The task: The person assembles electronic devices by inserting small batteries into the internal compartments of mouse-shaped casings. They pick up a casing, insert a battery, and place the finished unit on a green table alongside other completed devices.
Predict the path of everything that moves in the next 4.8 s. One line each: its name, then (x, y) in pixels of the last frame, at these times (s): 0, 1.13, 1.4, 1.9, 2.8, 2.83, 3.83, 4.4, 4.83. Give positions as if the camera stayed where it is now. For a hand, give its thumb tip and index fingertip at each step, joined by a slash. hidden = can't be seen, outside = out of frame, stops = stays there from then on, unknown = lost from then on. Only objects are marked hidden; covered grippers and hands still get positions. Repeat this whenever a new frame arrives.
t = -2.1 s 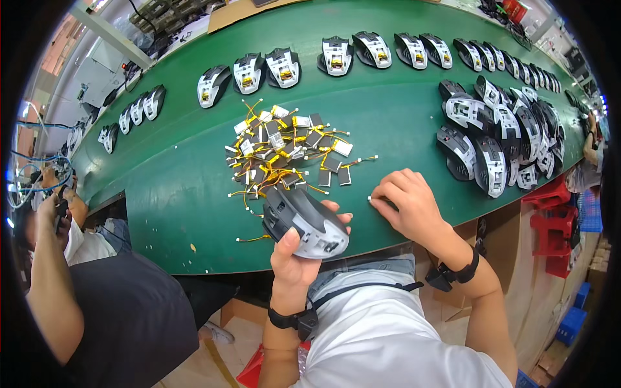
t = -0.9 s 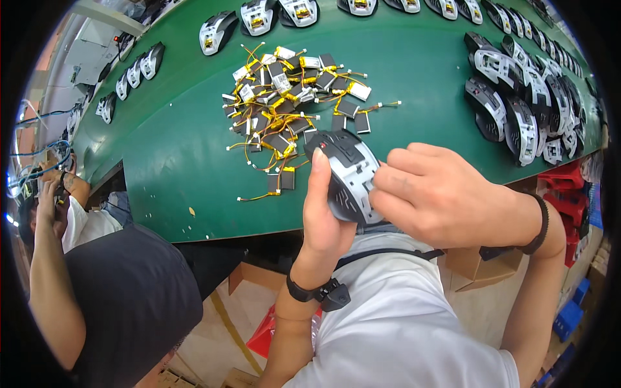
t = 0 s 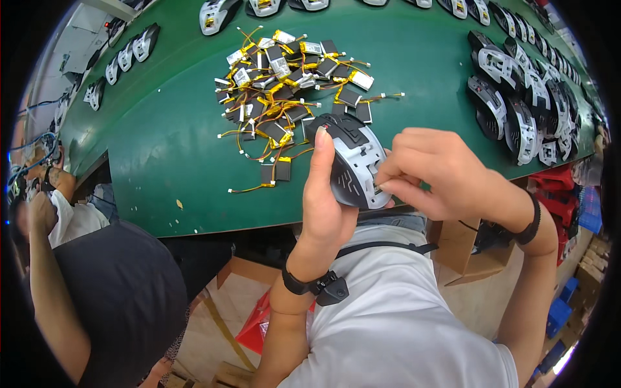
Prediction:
black and silver mouse casing: (351, 162) (316, 166) (319, 163) (331, 160) (344, 162) (344, 160) (349, 154) (364, 160) (350, 154)
small battery with yellow wires: hidden hidden (418, 182) hidden hidden hidden hidden hidden (446, 189)
left hand: (309, 133)/(368, 134) (292, 200)/(307, 105) (294, 189)/(304, 107) (280, 159)/(334, 108) (301, 142)/(360, 125) (302, 141)/(361, 124) (303, 129)/(364, 117) (331, 127)/(380, 127) (300, 132)/(366, 115)
right hand: (393, 191)/(400, 184) (373, 193)/(366, 189) (377, 185)/(386, 174) (400, 191)/(398, 182) (413, 213)/(400, 195) (411, 208)/(399, 192) (396, 193)/(396, 191) (400, 192)/(404, 196) (432, 195)/(434, 172)

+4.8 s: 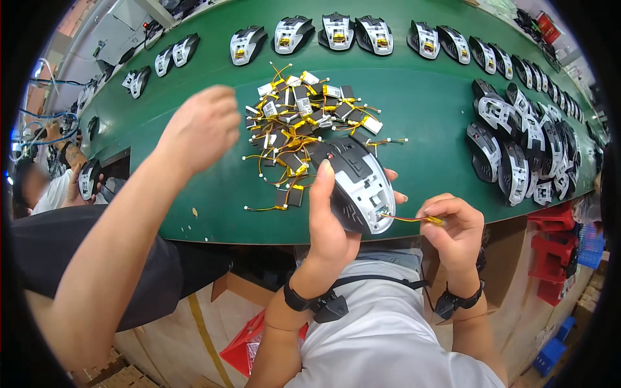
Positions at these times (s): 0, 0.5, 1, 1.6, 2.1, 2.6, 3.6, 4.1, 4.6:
black and silver mouse casing: (355, 185) (348, 182) (346, 185) (351, 186) (353, 187) (347, 185) (335, 169) (218, 82) (247, 37)
black and silver mouse casing: (184, 49) (184, 49) (184, 49) (184, 49) (184, 49) (184, 49) (184, 49) (184, 49) (204, 31)
small battery with yellow wires: (436, 221) (378, 206) (376, 224) (377, 219) (377, 214) (369, 209) (366, 186) (241, 95) (242, 45)
left hand: (317, 162)/(372, 153) (308, 164)/(362, 151) (302, 164)/(361, 151) (311, 163)/(366, 153) (320, 161)/(370, 155) (311, 164)/(364, 154) (289, 159)/(341, 137) (206, 65)/(236, 60) (234, 43)/(224, 46)
right hand: (423, 226)/(426, 206) (376, 215)/(383, 184) (383, 232)/(385, 215) (391, 226)/(391, 216) (388, 220)/(399, 208) (400, 231)/(391, 215) (386, 215)/(374, 199) (410, 203)/(406, 192) (399, 203)/(399, 199)

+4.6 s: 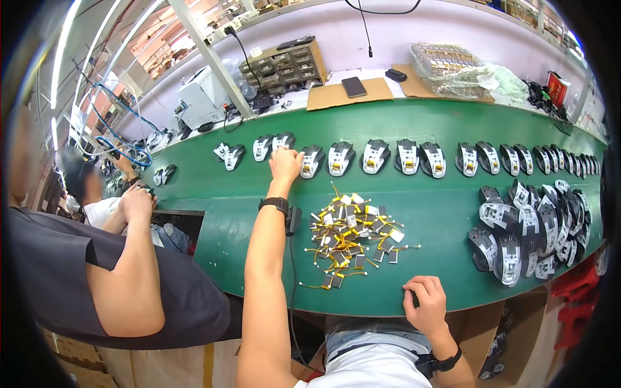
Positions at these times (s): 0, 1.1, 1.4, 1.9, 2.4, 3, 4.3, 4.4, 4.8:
black and silver mouse casing: (282, 144) (286, 175) (282, 159) (296, 250) (313, 252) (345, 285) (354, 280) (352, 271) (354, 261)
small battery with yellow wires: hidden hidden hidden hidden (372, 249) (401, 282) hidden hidden (408, 264)
left hand: (302, 155)/(294, 154) (302, 171)/(283, 167) (290, 150)/(275, 152) (272, 248)/(291, 229) (296, 263)/(305, 234) (340, 314)/(341, 257) (350, 296)/(348, 258) (343, 283)/(346, 249) (341, 255)/(359, 238)
right hand: (412, 293)/(411, 289) (376, 244)/(378, 239) (335, 186)/(341, 181) (337, 186)/(341, 185) (359, 253)/(363, 254) (377, 283)/(388, 284) (379, 283)/(383, 278) (379, 285)/(381, 279) (404, 270)/(410, 251)

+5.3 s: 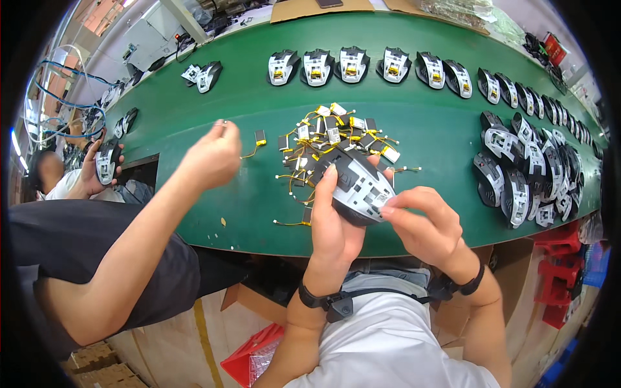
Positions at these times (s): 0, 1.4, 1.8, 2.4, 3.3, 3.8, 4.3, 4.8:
black and silver mouse casing: (353, 186) (374, 191) (363, 185) (382, 182) (237, 86) (304, 61) stops
black and silver mouse casing: (502, 144) (502, 144) (502, 144) (502, 144) (502, 144) (502, 144) (508, 139) (424, 185)
small battery with yellow wires: (387, 210) (389, 215) (390, 203) (401, 204) (238, 92) (301, 68) stops
left hand: (325, 166)/(362, 153) (329, 163)/(380, 165) (309, 171)/(356, 149) (329, 162)/(375, 153) (258, 65)/(249, 70) (492, 145)/(483, 114) (495, 150)/(499, 115) (394, 159)/(433, 157)
right hand: (394, 220)/(390, 206) (399, 234)/(404, 223) (392, 223)/(392, 208) (403, 224)/(397, 217) (417, 235)/(418, 226) (407, 230)/(411, 225) (427, 236)/(430, 232) (508, 209)/(532, 193)

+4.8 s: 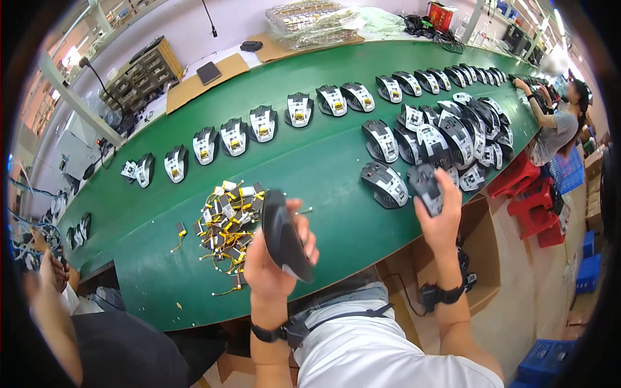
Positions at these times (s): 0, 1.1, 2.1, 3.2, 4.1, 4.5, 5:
black and silver mouse casing: (285, 236) (276, 285) (247, 266) (288, 295) (269, 269) (269, 269) (268, 261)
black and silver mouse casing: (426, 189) (405, 168) stops
small battery with yellow wires: hidden (318, 208) (330, 268) hidden hidden hidden hidden
left hand: (253, 226)/(298, 203) (271, 298)/(294, 264) (237, 287)/(252, 227) (300, 321)/(310, 266) (233, 261)/(276, 234) (234, 258)/(277, 234) (243, 254)/(281, 229)
right hand: (418, 199)/(435, 172) (335, 190)/(335, 177) (304, 263)/(308, 257) (322, 262)/(321, 257) (327, 287)/(312, 280) (323, 286)/(306, 277) (320, 282)/(308, 280)

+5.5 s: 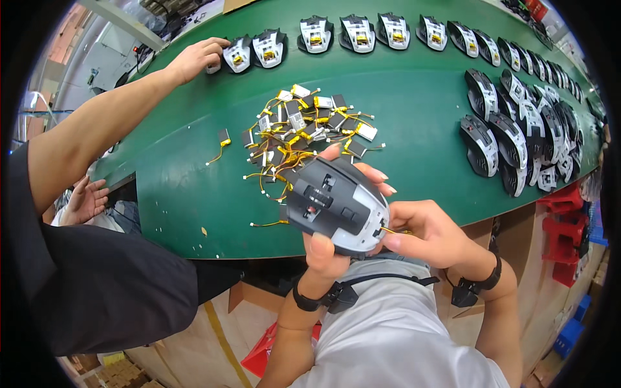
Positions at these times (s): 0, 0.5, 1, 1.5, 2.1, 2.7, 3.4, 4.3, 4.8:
black and silver mouse casing: (337, 207) (329, 229) (309, 191) (322, 182) (332, 185) (349, 197) (318, 199) (313, 177) (224, 68)
small battery with yellow wires: hidden hidden (412, 210) (350, 200) (364, 216) (377, 222) (360, 208) (334, 193) (228, 74)
left hand: (314, 241)/(329, 142) (337, 290)/(323, 158) (259, 192)/(310, 137) (282, 172)/(324, 142) (285, 171)/(340, 143) (317, 180)/(365, 152) (273, 212)/(308, 150) (256, 159)/(315, 133) (216, 58)/(214, 63)
right hand: (387, 235)/(376, 229) (371, 244)/(361, 244) (405, 219)/(400, 195) (355, 217)/(349, 189) (368, 229)/(369, 217) (379, 227)/(396, 215) (368, 221)/(375, 211) (398, 220)/(384, 199) (421, 209)/(419, 202)

